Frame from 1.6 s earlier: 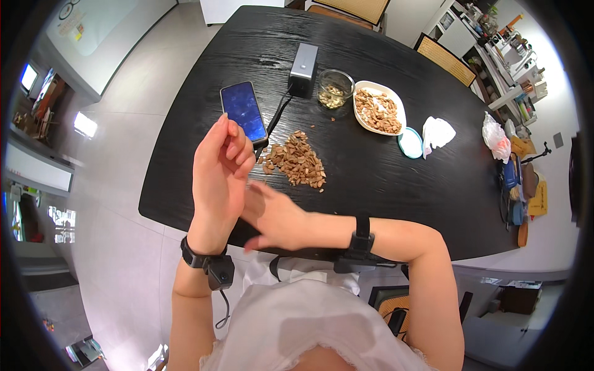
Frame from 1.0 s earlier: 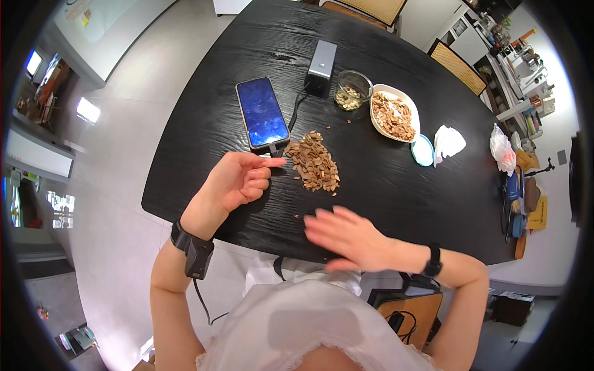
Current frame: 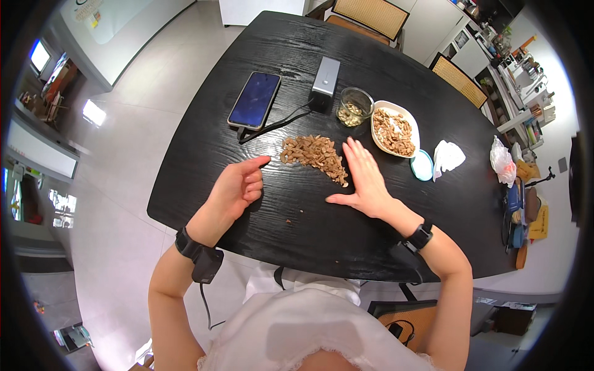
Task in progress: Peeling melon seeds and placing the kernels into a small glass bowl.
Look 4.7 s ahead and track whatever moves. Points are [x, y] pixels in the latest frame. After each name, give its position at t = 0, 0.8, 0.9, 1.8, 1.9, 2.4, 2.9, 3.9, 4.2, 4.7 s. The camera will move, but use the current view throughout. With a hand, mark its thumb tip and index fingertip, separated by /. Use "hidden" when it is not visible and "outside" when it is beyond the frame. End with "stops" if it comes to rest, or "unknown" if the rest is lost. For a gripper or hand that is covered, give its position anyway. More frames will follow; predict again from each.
pile of brown seed shells: [315, 155] [297, 153] stops
white plastic bowl: [395, 129] [391, 129] [390, 130] [383, 153] [385, 159] [396, 157] [396, 164] [409, 123] stops
heap of unpeeled melon seeds: [393, 133] [389, 132] [386, 133] [383, 159] [385, 164] [389, 168] [385, 186] [381, 179] stops
left hand: [256, 161]/[270, 158] [347, 166]/[358, 170] [369, 175]/[378, 179] [361, 166]/[364, 168] [354, 159]/[357, 162] [364, 165]/[363, 148] [360, 164]/[368, 159] [346, 165]/[354, 160] [347, 187]/[356, 176] [342, 209]/[359, 198]
right hand: [331, 197]/[350, 142] [407, 131]/[408, 125] [396, 128]/[398, 122] [405, 138]/[408, 133] [412, 145]/[413, 141] [427, 161]/[428, 146] [424, 172]/[429, 159] [425, 174]/[428, 171] [405, 196]/[407, 183] [379, 205]/[379, 196]

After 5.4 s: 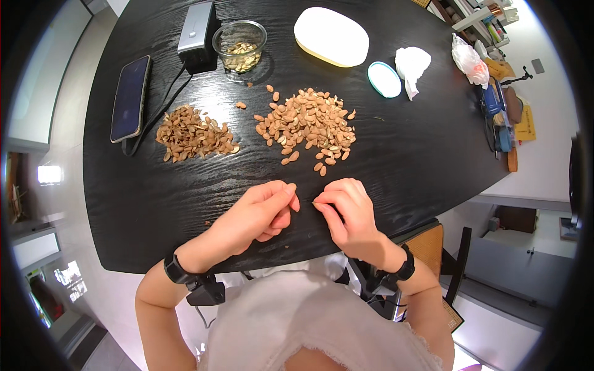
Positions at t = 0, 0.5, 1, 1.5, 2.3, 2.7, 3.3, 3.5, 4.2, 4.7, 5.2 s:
single tan melon seed: [330, 161] [330, 161] [302, 198] [303, 197] [300, 196] [298, 198] hidden hidden hidden hidden hidden
single tan melon seed: hidden hidden hidden hidden hidden hidden [293, 155] [293, 155] [292, 155] [292, 184] [295, 181]
left hand: [293, 186]/[295, 206] [300, 190]/[303, 209] [296, 184]/[306, 196] [298, 188]/[311, 200] [295, 188]/[305, 197] [293, 187]/[301, 197] [264, 152]/[283, 165] [257, 151]/[289, 159] [251, 150]/[271, 155] [291, 174]/[293, 194] [290, 172]/[295, 192]
right hand: [317, 208]/[319, 203] [339, 167]/[340, 157] [310, 203]/[312, 195] [310, 201]/[309, 187] [312, 202]/[310, 194] [308, 202]/[310, 193] [342, 181]/[344, 173] [327, 188]/[328, 180] [303, 162]/[303, 150] [302, 187]/[302, 182] [303, 186]/[300, 175]

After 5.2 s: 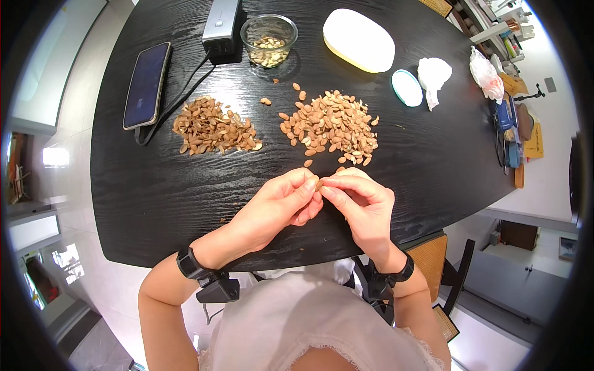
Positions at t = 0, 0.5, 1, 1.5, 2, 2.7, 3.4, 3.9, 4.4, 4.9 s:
left hand: [314, 175]/[317, 195] [312, 173]/[319, 189] [310, 173]/[319, 189] [310, 173]/[314, 191] [314, 179]/[319, 191] [310, 179]/[318, 190] [312, 192]/[322, 174] [304, 191]/[319, 165] [266, 145]/[283, 139] [237, 122]/[257, 101]
right hand: [325, 190]/[323, 178] [320, 190]/[319, 179] [319, 190]/[320, 182] [317, 189]/[320, 185] [323, 188]/[328, 187] [331, 185]/[329, 184] [326, 196]/[324, 185] [330, 193]/[330, 181] [326, 183]/[327, 171] [318, 228]/[322, 194]

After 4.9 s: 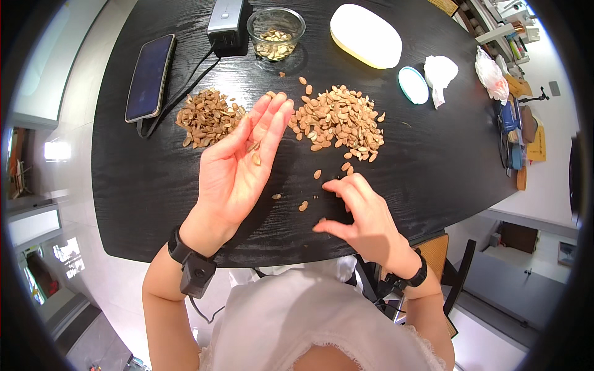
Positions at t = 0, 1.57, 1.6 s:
left hand: [243, 115]/[264, 94] [282, 137]/[327, 137] [278, 137]/[322, 138]
right hand: [322, 224]/[328, 190] [329, 214]/[325, 200] [336, 205]/[334, 190]

